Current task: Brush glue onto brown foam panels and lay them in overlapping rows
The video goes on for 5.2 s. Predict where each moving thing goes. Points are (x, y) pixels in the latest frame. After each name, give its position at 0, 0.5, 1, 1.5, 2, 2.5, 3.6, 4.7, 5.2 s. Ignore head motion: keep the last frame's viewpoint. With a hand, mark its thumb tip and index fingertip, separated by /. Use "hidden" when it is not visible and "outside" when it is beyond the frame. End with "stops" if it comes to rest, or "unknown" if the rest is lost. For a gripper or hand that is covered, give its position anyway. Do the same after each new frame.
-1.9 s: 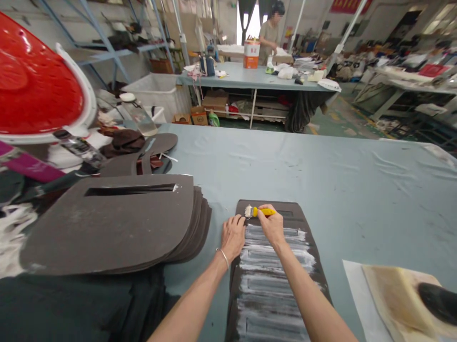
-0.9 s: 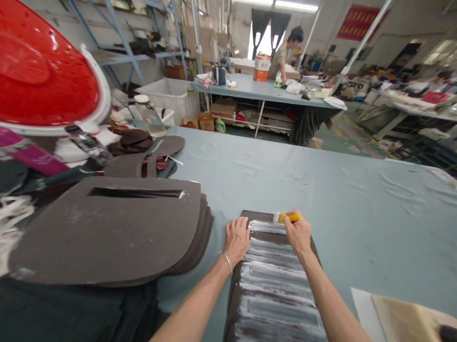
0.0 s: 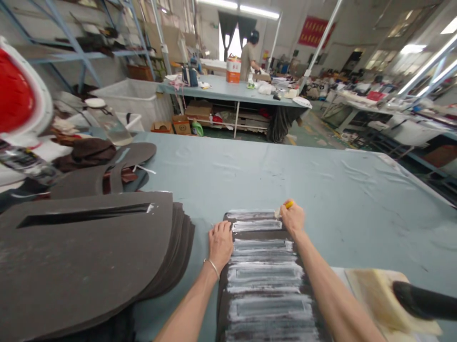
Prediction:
yellow-handled glue brush: (285, 208) (293, 214) (244, 232) (301, 228) (301, 233) (243, 224) (296, 214) (244, 265) (309, 262)
left hand: (230, 231)/(233, 225) (229, 232)/(232, 224) (224, 255)/(231, 244) (226, 254)/(233, 244) (229, 254)/(235, 244) (227, 243)/(235, 235) (224, 235)/(232, 225) (224, 283)/(234, 271) (225, 285)/(235, 271)
right hand: (282, 207)/(280, 207) (293, 213)/(291, 211) (248, 230)/(244, 230) (299, 228)/(295, 228) (301, 234)/(297, 233) (248, 225)/(243, 223) (297, 212)/(294, 211) (245, 267)/(240, 265) (318, 263)/(314, 262)

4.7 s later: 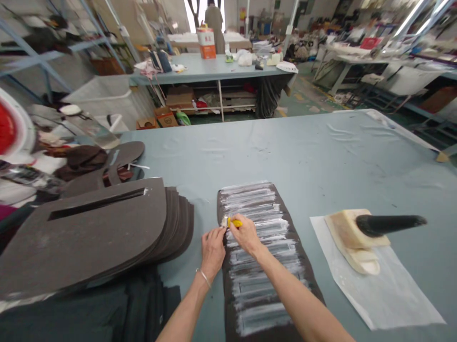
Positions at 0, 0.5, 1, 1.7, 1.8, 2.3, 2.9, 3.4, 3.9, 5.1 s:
yellow-handled glue brush: (232, 222) (286, 213) (270, 216) (258, 237) (237, 245) (246, 254) (245, 276) (294, 279) (319, 243) (342, 265)
long row of glued brown foam panels: (263, 285) (263, 285) (263, 285) (263, 285) (263, 285) (263, 285) (263, 285) (263, 285) (274, 298) (278, 293)
left hand: (221, 239)/(228, 230) (221, 240)/(229, 230) (220, 240)/(226, 233) (225, 259)/(230, 250) (227, 266)/(234, 255) (226, 270)/(234, 257) (227, 290)/(235, 277) (228, 297)/(236, 281) (224, 266)/(218, 258) (254, 313)/(253, 283)
right hand: (232, 223)/(229, 223) (292, 212)/(291, 213) (268, 218)/(266, 218) (260, 240)/(256, 238) (243, 246)/(239, 244) (258, 252)/(254, 250) (254, 276)/(248, 273) (300, 280)/(297, 276) (309, 251)/(305, 245) (330, 281)/(325, 272)

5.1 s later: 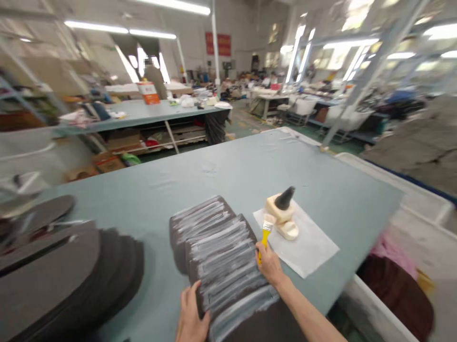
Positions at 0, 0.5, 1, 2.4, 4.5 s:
yellow-handled glue brush: (266, 237) (423, 264) (385, 191) (344, 164) (284, 168)
long row of glued brown foam panels: (230, 285) (350, 292) (353, 219) (328, 168) hidden
left hand: (203, 307)/(200, 282) (320, 316)/(315, 275) (340, 228)/(332, 210) unknown
right hand: (260, 252)/(257, 248) (401, 278)/(393, 268) (380, 201)/(374, 198) (333, 171)/(337, 170) (264, 193)/(265, 190)

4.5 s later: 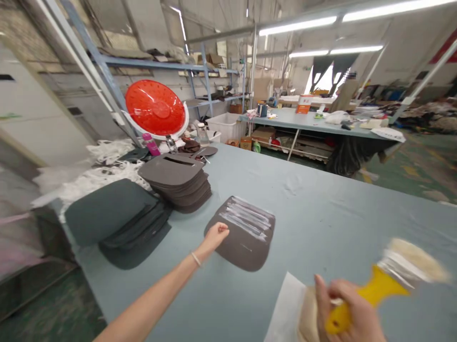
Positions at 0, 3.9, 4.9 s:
yellow-handled glue brush: (382, 285) (170, 268) outside
dark fabric piece: hidden (82, 205) (218, 253)
left hand: (230, 232)/(229, 229) (105, 212)/(107, 214) (217, 275)/(225, 262)
right hand: (299, 267)/(307, 266) (155, 280)/(178, 270) outside

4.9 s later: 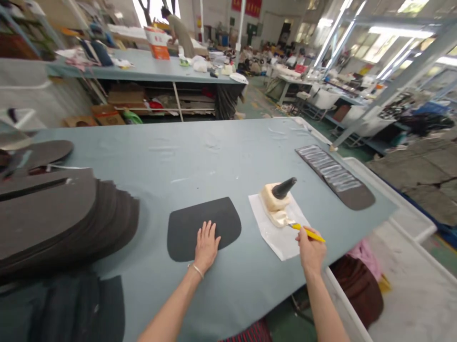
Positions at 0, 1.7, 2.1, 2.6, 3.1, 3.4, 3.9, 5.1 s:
yellow-handled glue brush: (301, 229) outside outside (26, 169) outside outside outside (55, 185)
dark fabric piece: (204, 228) (216, 222) stops
left hand: (218, 237)/(216, 225) outside outside outside outside outside outside outside
right hand: (303, 229)/(303, 228) outside outside (10, 171)/(35, 173) outside outside outside (34, 180)/(61, 176)

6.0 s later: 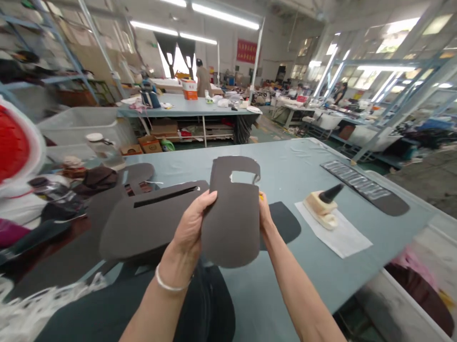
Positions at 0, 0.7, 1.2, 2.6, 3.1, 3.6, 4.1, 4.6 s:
yellow-handled glue brush: (261, 197) (299, 203) (298, 203) (292, 202) (290, 202) (293, 199) (283, 205) (275, 215)
brown foam panel with slot: (232, 214) (274, 224) (276, 222) (270, 223) (268, 222) (269, 221) stops
dark fabric piece: (114, 314) (114, 314) (114, 314) (114, 314) (114, 314) (114, 314) outside (258, 247)
left hand: (216, 193)/(226, 190) (255, 223)/(249, 223) (252, 224)/(249, 219) (248, 223)/(245, 219) (244, 222)/(242, 218) (248, 221)/(243, 216) (203, 296)/(199, 300) (260, 243)/(257, 235)
right hand: (254, 193)/(254, 194) (293, 209)/(292, 209) (291, 208)/(291, 208) (287, 209)/(287, 209) (285, 210)/(285, 210) (287, 207)/(288, 205) (279, 217)/(275, 210) (271, 229)/(272, 227)

